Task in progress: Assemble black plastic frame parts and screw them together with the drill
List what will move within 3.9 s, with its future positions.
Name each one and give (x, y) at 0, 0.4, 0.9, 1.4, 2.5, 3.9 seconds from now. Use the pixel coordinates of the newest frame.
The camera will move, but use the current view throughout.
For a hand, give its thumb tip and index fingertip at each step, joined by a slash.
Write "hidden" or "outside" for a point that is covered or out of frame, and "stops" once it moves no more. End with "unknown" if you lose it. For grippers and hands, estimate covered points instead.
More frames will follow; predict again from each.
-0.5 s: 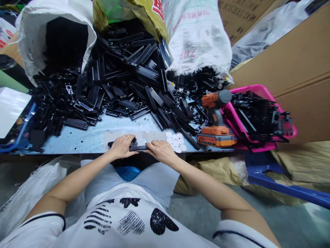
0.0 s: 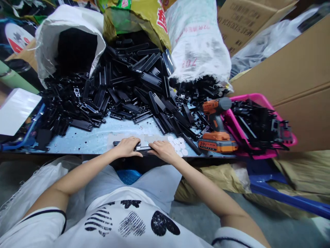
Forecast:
black slotted plastic plate: (126, 143) (130, 142) (130, 142) (130, 142) (130, 142) (135, 141)
long black plastic frame arm: (147, 149) (150, 146) (150, 146) (150, 146) (150, 146) (154, 144)
left hand: (142, 152)/(140, 142) (126, 99)/(131, 98) (139, 110)/(140, 111) (119, 129)/(119, 129) (123, 136)/(119, 139) (133, 151)/(136, 140)
right hand: (149, 151)/(150, 146) (147, 124)/(146, 121) (144, 108)/(144, 106) (142, 135)/(146, 137) (138, 136)/(143, 138) (144, 153)/(142, 142)

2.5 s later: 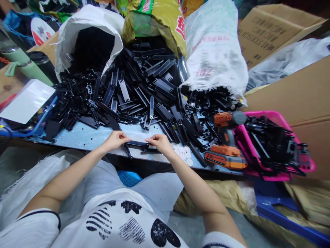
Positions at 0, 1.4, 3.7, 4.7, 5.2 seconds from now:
left hand: (131, 138)/(126, 139) (138, 153)/(142, 143) (127, 118)/(126, 112) (88, 76)/(86, 79) (128, 141)/(132, 138)
right hand: (146, 139)/(150, 142) (149, 158)/(148, 146) unknown

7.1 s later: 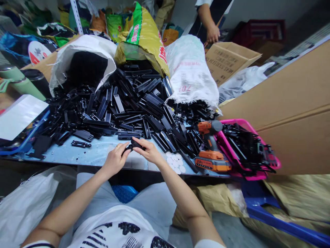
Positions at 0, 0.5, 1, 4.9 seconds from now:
black slotted plastic plate: (138, 145) (140, 154) (142, 147) (133, 151)
short black plastic hinge link: (127, 148) (129, 148) (133, 148) (127, 155)
left hand: (129, 150)/(131, 144) (130, 145)/(133, 142) (133, 150)/(136, 142) outside
right hand: (135, 148)/(132, 137) (138, 143)/(135, 137) (138, 150)/(136, 138) (134, 170)/(136, 169)

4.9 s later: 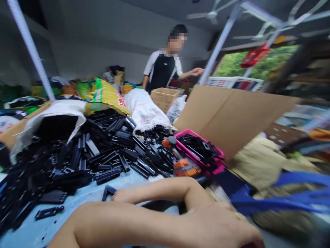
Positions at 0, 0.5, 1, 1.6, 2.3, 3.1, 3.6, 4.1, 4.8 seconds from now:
black slotted plastic plate: (111, 191) (111, 191) (111, 191) (116, 196) (114, 196) (106, 198) (104, 197) (109, 196) (109, 196)
long black plastic frame arm: hidden hidden hidden hidden hidden (130, 200) (127, 194) (132, 192) (132, 192)
left hand: outside outside outside (115, 194)/(119, 190) (116, 194)/(117, 184) (122, 203)/(119, 191) (122, 200)/(118, 190) (114, 159)/(115, 161) (114, 159)/(116, 160)
right hand: (116, 215)/(118, 212) (114, 184)/(118, 182) (113, 175)/(118, 173) (153, 134)/(156, 132) (137, 146)/(137, 144) (127, 203)/(130, 198) (125, 194)/(128, 191) (125, 162)/(127, 155) (143, 146)/(145, 144)

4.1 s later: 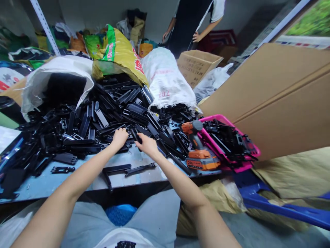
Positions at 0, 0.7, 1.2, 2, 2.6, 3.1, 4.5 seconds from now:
long black plastic frame arm: (140, 169) (140, 169) (140, 169) (140, 169) (140, 169) (140, 169) (136, 176)
left hand: (125, 135)/(125, 136) (125, 134)/(126, 135) (111, 148)/(113, 147) (96, 171)/(101, 173) (102, 169)/(106, 167) (106, 175)/(103, 171) (121, 180)/(122, 168)
right hand: (137, 140)/(139, 133) (158, 124)/(161, 122) (160, 125)/(161, 123) (132, 160)/(132, 155) (131, 167)/(128, 164) (105, 179)/(99, 169) (133, 180)/(140, 172)

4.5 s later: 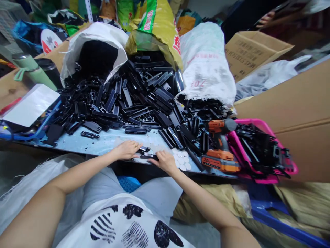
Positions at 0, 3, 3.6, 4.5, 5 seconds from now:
black slotted plastic plate: (139, 148) (144, 169) (139, 137) (137, 129) (135, 129)
left hand: (139, 156)/(142, 147) (136, 170)/(141, 159) (146, 143)/(146, 128) (141, 131)/(140, 122) (93, 88)/(95, 86)
right hand: (150, 159)/(157, 155) (134, 165)/(138, 148) (138, 118)/(136, 106) (120, 112)/(122, 103) (148, 150)/(149, 143)

